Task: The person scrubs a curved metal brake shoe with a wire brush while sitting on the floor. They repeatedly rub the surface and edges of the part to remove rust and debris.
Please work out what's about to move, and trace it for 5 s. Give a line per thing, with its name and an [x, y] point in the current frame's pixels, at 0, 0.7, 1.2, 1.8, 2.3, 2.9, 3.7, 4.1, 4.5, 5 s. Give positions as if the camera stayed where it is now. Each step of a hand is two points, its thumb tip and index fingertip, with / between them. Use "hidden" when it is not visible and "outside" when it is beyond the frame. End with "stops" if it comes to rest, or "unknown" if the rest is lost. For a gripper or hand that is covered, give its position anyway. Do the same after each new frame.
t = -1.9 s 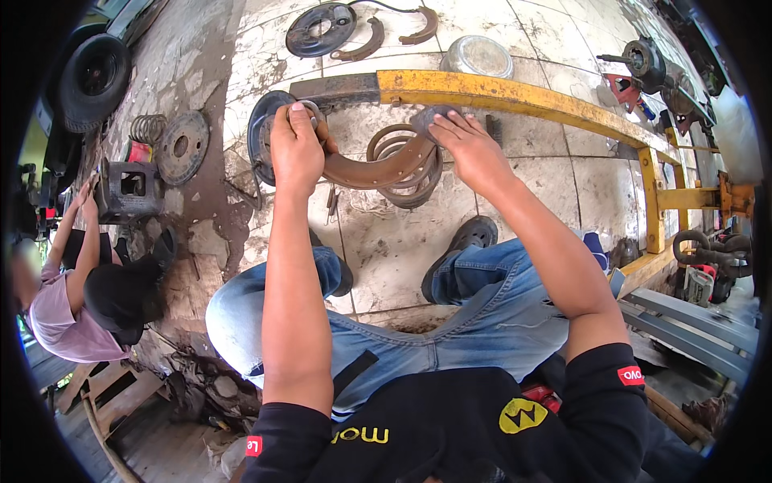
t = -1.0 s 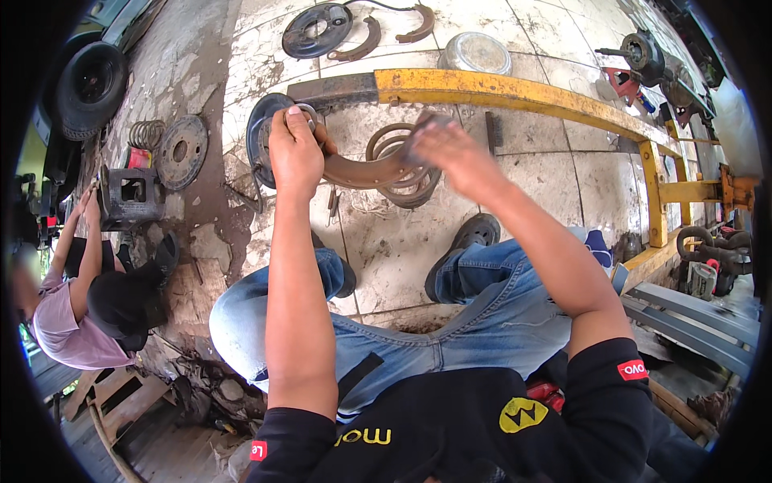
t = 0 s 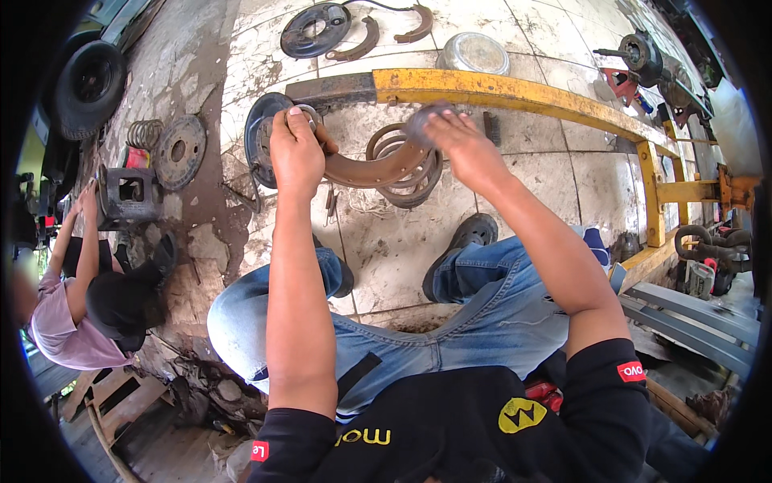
rusty curved brake shoe: [368, 173] [371, 172] [361, 171] [369, 170] [356, 169] [366, 170] [388, 142] [385, 143] [385, 139] [388, 123]
piece of sandpaper: [425, 124] [428, 111] [387, 174] [417, 144] [361, 165] [414, 146] [470, 176] [453, 197] stops
wire brush: [492, 130] [492, 130] [492, 130] [492, 130] [492, 130] [492, 130] [492, 130] [463, 97] [446, 86] [431, 149]
left hand: [294, 107]/[309, 119] [299, 105]/[312, 117] [300, 104]/[316, 118] [311, 110]/[324, 121] [308, 107]/[323, 119] [299, 108]/[316, 118] [309, 126]/[322, 123] [310, 140]/[323, 158] [322, 157]/[327, 175] [369, 160]/[379, 168]
right hand: [450, 141]/[426, 123] [453, 140]/[426, 123] [427, 174]/[396, 168] [440, 171]/[424, 155] [405, 189]/[374, 178] [438, 162]/[414, 153] [472, 188]/[475, 185] [488, 177]/[500, 167] [478, 155]/[480, 163] [475, 179]/[487, 161]

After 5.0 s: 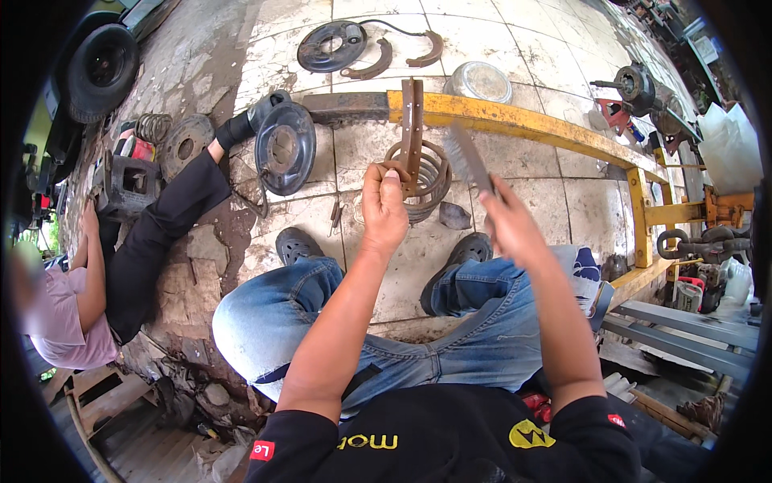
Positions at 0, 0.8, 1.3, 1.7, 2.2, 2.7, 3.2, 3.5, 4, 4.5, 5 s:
rusty curved brake shoe: [411, 139] [420, 143] [415, 146] [408, 155] [403, 154] [403, 155] [406, 150] [409, 148] [412, 132] [412, 140] [411, 153]
piece of sandpaper: [455, 216] [455, 216] [455, 216] [455, 216] [455, 216] [455, 216] [455, 216] [455, 216] [455, 216] [454, 214] [471, 179]
wire brush: [470, 159] [447, 116] [413, 95] [360, 139] [337, 139] [324, 144] [456, 76] [488, 76] [499, 165] [475, 164] [475, 164]
left hand: [392, 170]/[399, 179] [392, 163]/[404, 173] [373, 152]/[386, 161] [357, 156]/[368, 162] [339, 160]/[348, 162] [336, 157]/[347, 160] [330, 161]/[338, 162] [333, 152]/[345, 160] [413, 184]/[407, 190] [426, 232]/[410, 228] [422, 242]/[411, 243]
right hand: [484, 197]/[493, 182] [448, 152]/[471, 129] [432, 137]/[451, 104] [451, 186]/[459, 150] [463, 174]/[462, 134] [437, 174]/[433, 133] [484, 119]/[499, 96] [498, 113]/[512, 97] [497, 192]/[509, 184] [461, 220]/[465, 206] [482, 190]/[483, 182]

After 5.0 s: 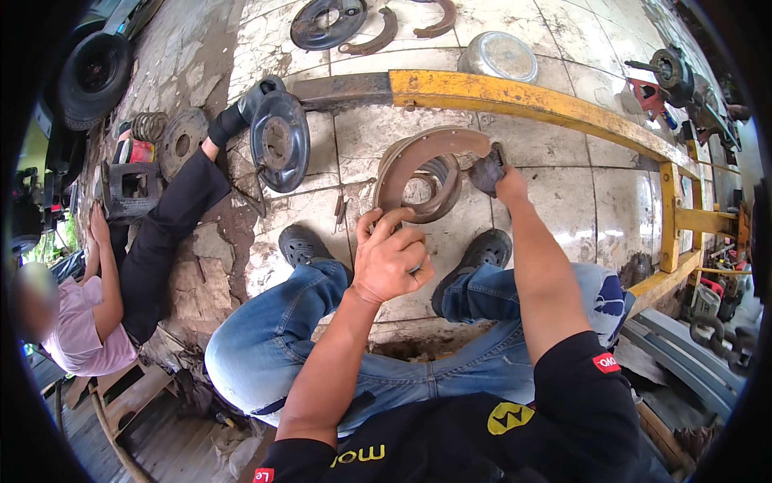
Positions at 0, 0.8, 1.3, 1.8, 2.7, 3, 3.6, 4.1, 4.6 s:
rusty curved brake shoe: [410, 153] [412, 153] [389, 159] [380, 156] [382, 155] [386, 152] stops
piece of sandpaper: [486, 173] [479, 180] [451, 199] [427, 210] [410, 203] [417, 199] [429, 206] [415, 200] [402, 195]
left hand: [424, 259]/[411, 261] [394, 203]/[370, 194] [355, 200]/[371, 209] [346, 180]/[358, 188] [346, 176]/[349, 181] [346, 176]/[348, 178] [349, 175]/[350, 177] [351, 174]/[350, 177] [355, 173]/[353, 175]
right hand: [500, 178]/[500, 168] [489, 154]/[493, 142] [480, 161]/[479, 152] [470, 196]/[454, 166] [450, 190]/[427, 164] [456, 190]/[436, 164] [475, 199]/[448, 175] [461, 188]/[430, 164] [452, 188]/[426, 162]

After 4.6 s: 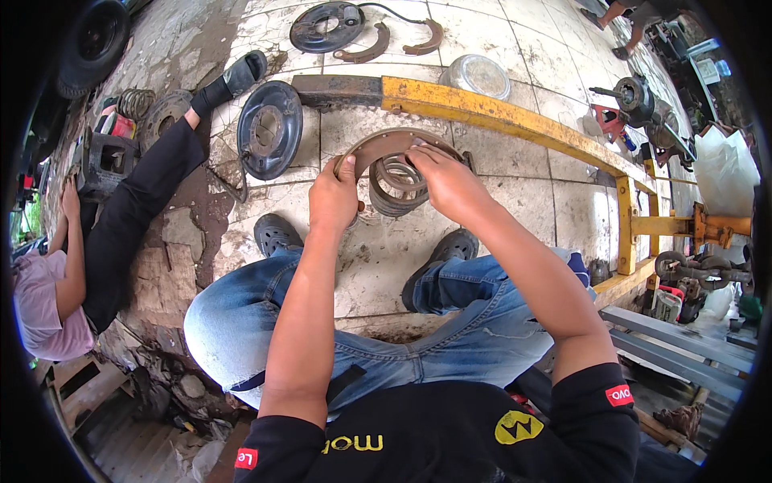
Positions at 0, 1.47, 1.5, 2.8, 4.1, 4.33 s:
piece of sandpaper: [417, 152] hidden hidden [435, 109] [462, 150] [466, 155]
left hand: [352, 155]/[344, 161] [371, 195]/[361, 174] [370, 196]/[362, 172] [367, 207]/[357, 167] [373, 202]/[363, 189] [371, 201]/[360, 188]
right hand: [436, 176]/[415, 153] [430, 152]/[413, 120] [420, 146]/[399, 114] [438, 151]/[433, 106] [456, 162]/[456, 128] [468, 175]/[467, 143]

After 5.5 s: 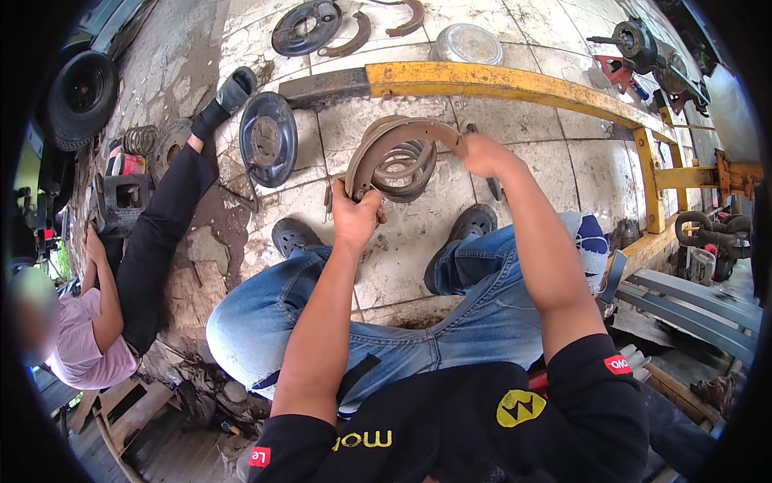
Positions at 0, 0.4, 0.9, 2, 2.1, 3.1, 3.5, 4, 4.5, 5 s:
piece of sandpaper: [462, 147] [462, 144] [446, 123] [462, 129] [460, 128] [420, 127] [387, 159] [430, 130] [424, 140] [404, 134]
left hand: [375, 192]/[364, 182] [372, 191]/[361, 181] [374, 191]/[363, 183] [376, 190]/[361, 176] [376, 187]/[364, 174] [348, 176]/[374, 180] [349, 173]/[375, 180] [366, 175]/[383, 179] [360, 173]/[380, 180] [357, 173]/[389, 176]
right hand: [464, 157]/[461, 146] [472, 153]/[461, 139] [456, 147]/[452, 127] [469, 146]/[458, 121] [462, 140]/[455, 116] [430, 152]/[414, 125] [411, 165]/[391, 142] [440, 154]/[425, 125] [435, 182]/[403, 151] [413, 171]/[388, 147]

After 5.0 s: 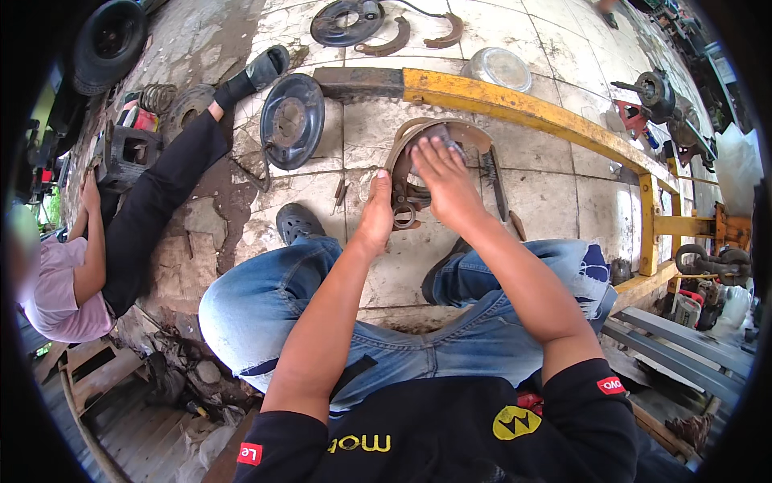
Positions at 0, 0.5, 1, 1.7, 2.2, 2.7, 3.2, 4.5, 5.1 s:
rusty curved brake shoe: [410, 142] [413, 137] [421, 121] [454, 197] [417, 162] [360, 175] [398, 211] [407, 220] [407, 222]
piece of sandpaper: [434, 140] [434, 144] [512, 128] [484, 103] [488, 145] [473, 155] [455, 130] [454, 136] [466, 127]
left hand: [382, 169]/[410, 178] [380, 167]/[399, 172] [388, 146]/[390, 162] [409, 199]/[443, 233] [386, 152]/[395, 150] [336, 138]/[351, 149] [404, 166]/[390, 181] stops
right hand: [436, 177]/[416, 149] [443, 181]/[424, 155] [516, 152]/[517, 117] [501, 112]/[494, 91] [485, 122]/[476, 118] [490, 175]/[469, 143] [431, 174]/[440, 139] [439, 164]/[448, 140] [459, 149]/[462, 130]

